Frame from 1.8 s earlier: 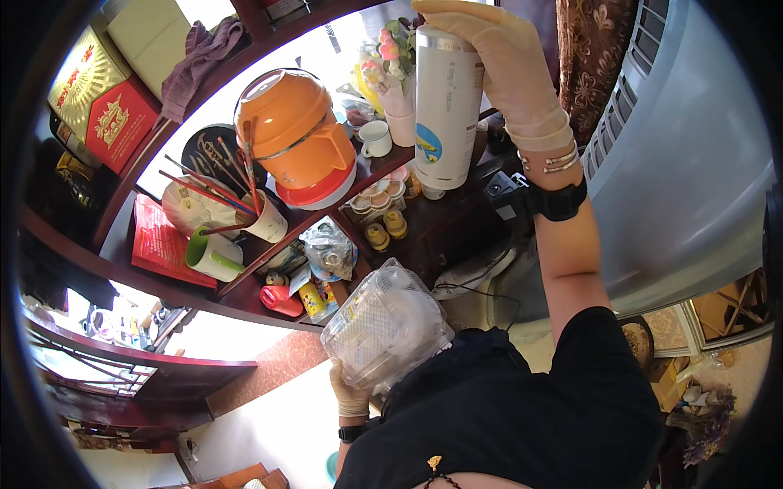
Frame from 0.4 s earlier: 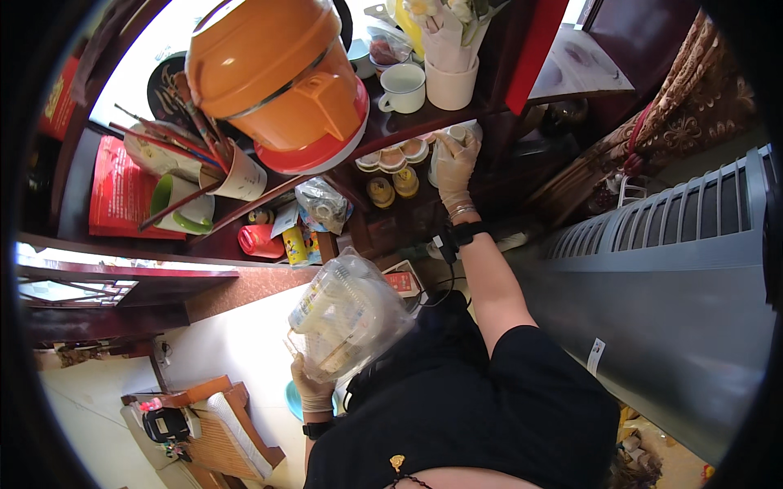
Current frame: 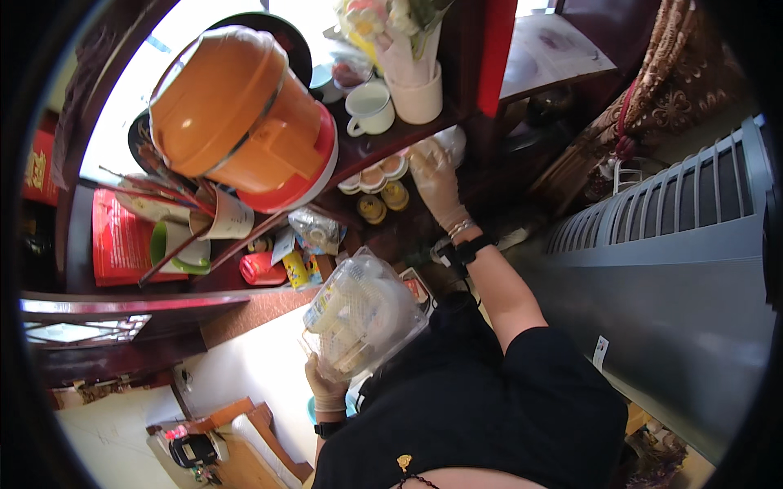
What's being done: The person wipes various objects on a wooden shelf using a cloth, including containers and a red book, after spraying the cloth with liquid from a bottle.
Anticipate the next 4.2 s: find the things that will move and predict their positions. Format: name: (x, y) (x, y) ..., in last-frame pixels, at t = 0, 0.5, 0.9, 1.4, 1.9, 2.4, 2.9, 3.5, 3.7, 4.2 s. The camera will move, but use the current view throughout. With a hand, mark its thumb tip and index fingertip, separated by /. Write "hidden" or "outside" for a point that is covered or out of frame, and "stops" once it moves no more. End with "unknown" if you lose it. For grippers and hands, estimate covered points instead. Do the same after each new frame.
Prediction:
clear plastic box with contents: (362, 315) (368, 287) (388, 283) (378, 292) (378, 310) (379, 310) (386, 281) (381, 275) (383, 272) (387, 277)
white bottle with printed label: hidden outside outside (600, 109) (473, 176) (455, 155) (460, 165) stops
white bottle with pink-topped label: hidden hidden hidden hidden hidden hidden hidden hidden outside (505, 6)
left hand: (309, 353)/(330, 330) (317, 317)/(339, 298) (333, 311)/(354, 290) (324, 328)/(343, 309) (324, 342)/(345, 321) (326, 342)/(344, 323) (331, 313)/(352, 293) (330, 312)/(349, 289) (333, 311)/(351, 288) (334, 315)/(351, 297)
right hand: (416, 162)/(409, 146) (538, 105)/(563, 96) outside (546, 76)/(608, 69) (454, 184)/(490, 159) (442, 155)/(471, 142) (512, 56)/(526, 40) (437, 5)/outside outside (478, 4)/outside

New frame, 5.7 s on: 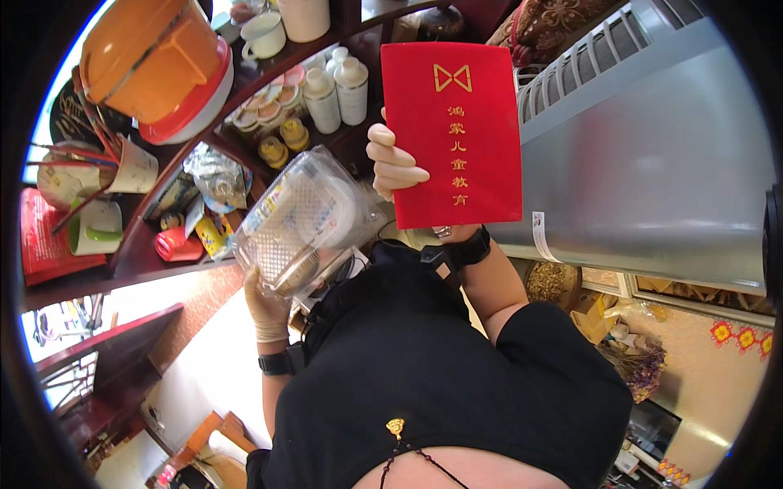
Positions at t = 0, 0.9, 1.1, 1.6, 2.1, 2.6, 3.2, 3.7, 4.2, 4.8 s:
clear plastic box with contents: (307, 225) (290, 267) (284, 268) (285, 260) (288, 260) (293, 262) (294, 260) (297, 247) (286, 278) (294, 277)
white bottle with pink-topped label: hidden outside outside outside outside outside outside outside (413, 87) (434, 84)
red book with gold lettering: (453, 134) (400, 163) (378, 173) (366, 159) (323, 109) (289, 92) (280, 97) stops
left hand: (253, 272)/(272, 251) (256, 315)/(268, 291) (253, 316)/(265, 292) (245, 303)/(260, 281) (251, 304)/(262, 280) (256, 309)/(263, 283) (256, 305)/(262, 281) (259, 292)/(272, 269) (261, 328)/(270, 306) (260, 324)/(268, 304)
right hand: (412, 130)/(397, 144) (399, 162)/(347, 182) (404, 161)/(354, 169) (427, 120)/(384, 124) (369, 100)/(353, 95) (295, 78)/(305, 75) (343, 68)/(347, 84) outside (385, 97)/(415, 57) (417, 78)/(451, 69)

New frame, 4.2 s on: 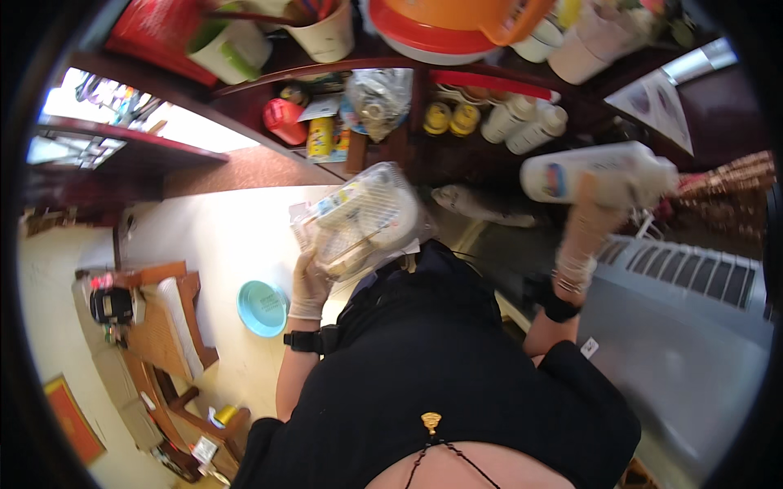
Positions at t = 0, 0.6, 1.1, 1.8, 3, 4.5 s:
clear plastic box with contents: (361, 221) (368, 226) (391, 217) (390, 218) (391, 221) (434, 350)
white bottle with pink-topped label: (596, 176) (587, 165) (614, 157) (630, 165) (627, 164) hidden
left hand: (307, 247)/(325, 232) (310, 244)/(326, 229) (335, 224)/(351, 213) (338, 229)/(351, 220) (343, 231)/(349, 219) (417, 304)/(429, 306)
right hand: (574, 167)/(617, 159) (580, 151)/(607, 166) (609, 143)/(634, 164) (621, 149)/(644, 167) (617, 156)/(642, 170) (458, 385)/(474, 374)

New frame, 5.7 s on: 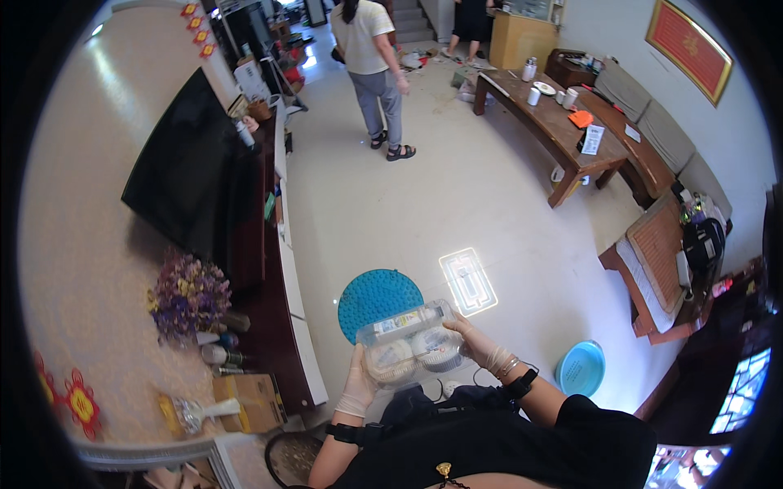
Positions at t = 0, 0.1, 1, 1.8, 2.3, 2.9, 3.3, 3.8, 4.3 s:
clear plastic box with contents: (410, 344) (409, 339) (421, 338) (430, 339) (422, 344) stops
left hand: (356, 342)/(380, 335) (358, 329)/(383, 325) (389, 327)/(405, 328) (405, 329)/(421, 329) (396, 332)/(411, 334) stops
right hand: (446, 321)/(444, 307) (448, 320)/(445, 310) (458, 320)/(445, 327) (464, 317)/(452, 325) (455, 320)/(443, 329) stops

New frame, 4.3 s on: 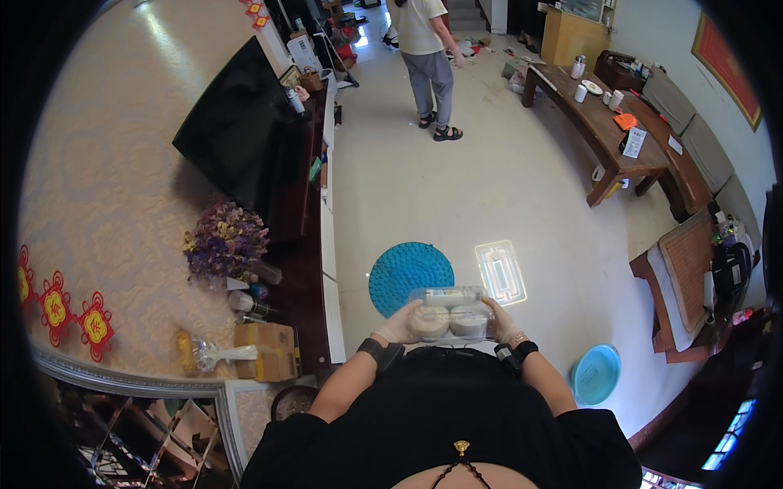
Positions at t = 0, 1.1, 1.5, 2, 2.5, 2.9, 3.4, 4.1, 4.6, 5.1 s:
clear plastic box with contents: (448, 314) (527, 353) (507, 399) (464, 458) (463, 454) (518, 452) outside outside outside outside
left hand: (421, 298)/(437, 304) (503, 311)/(505, 326) (506, 348)/(505, 368) (489, 412)/(475, 426) (472, 417)/(464, 421) (516, 413)/(506, 421) (603, 463)/(585, 478) outside outside outside
right hand: (483, 297)/(469, 306) (554, 369)/(555, 374) (502, 454)/(517, 450) outside (459, 485)/(466, 482) outside/(514, 487) outside unknown

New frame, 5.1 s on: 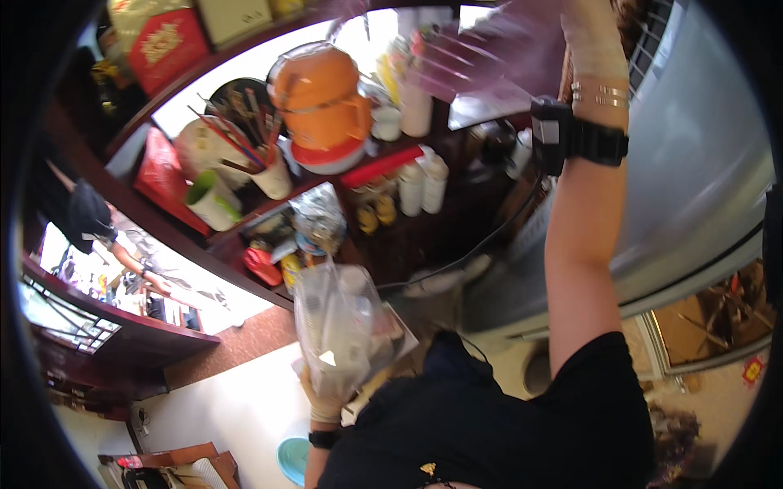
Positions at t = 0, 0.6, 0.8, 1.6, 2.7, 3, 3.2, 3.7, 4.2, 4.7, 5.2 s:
clear plastic box with contents: (339, 324) (386, 287) (384, 281) (396, 283) (373, 289) (372, 286) (366, 289) (370, 276) (374, 286) (382, 293) (380, 302)
purple cloth: (495, 55) (474, 129) (461, 133) (498, 125) (552, 122) (538, 118) (528, 122) (472, 150) (461, 126) (456, 150) (462, 152)
left hand: (341, 370)/(340, 352) (385, 315)/(375, 299) (372, 296)/(372, 288) (383, 302)/(377, 297) (348, 313)/(353, 301) (356, 309)/(357, 298) (362, 311)/(358, 299) (381, 309)/(363, 290) (361, 315)/(357, 303) (341, 323)/(361, 310) (336, 334)/(355, 323)
right hand: outside (494, 74)/(496, 72) (445, 117)/(443, 101) (489, 108)/(485, 97) (558, 109)/(557, 110) (528, 107)/(532, 106) (521, 113)/(524, 113) (468, 139)/(466, 135) (484, 99)/(474, 97) (432, 103)/(432, 105) (429, 99)/(424, 107)

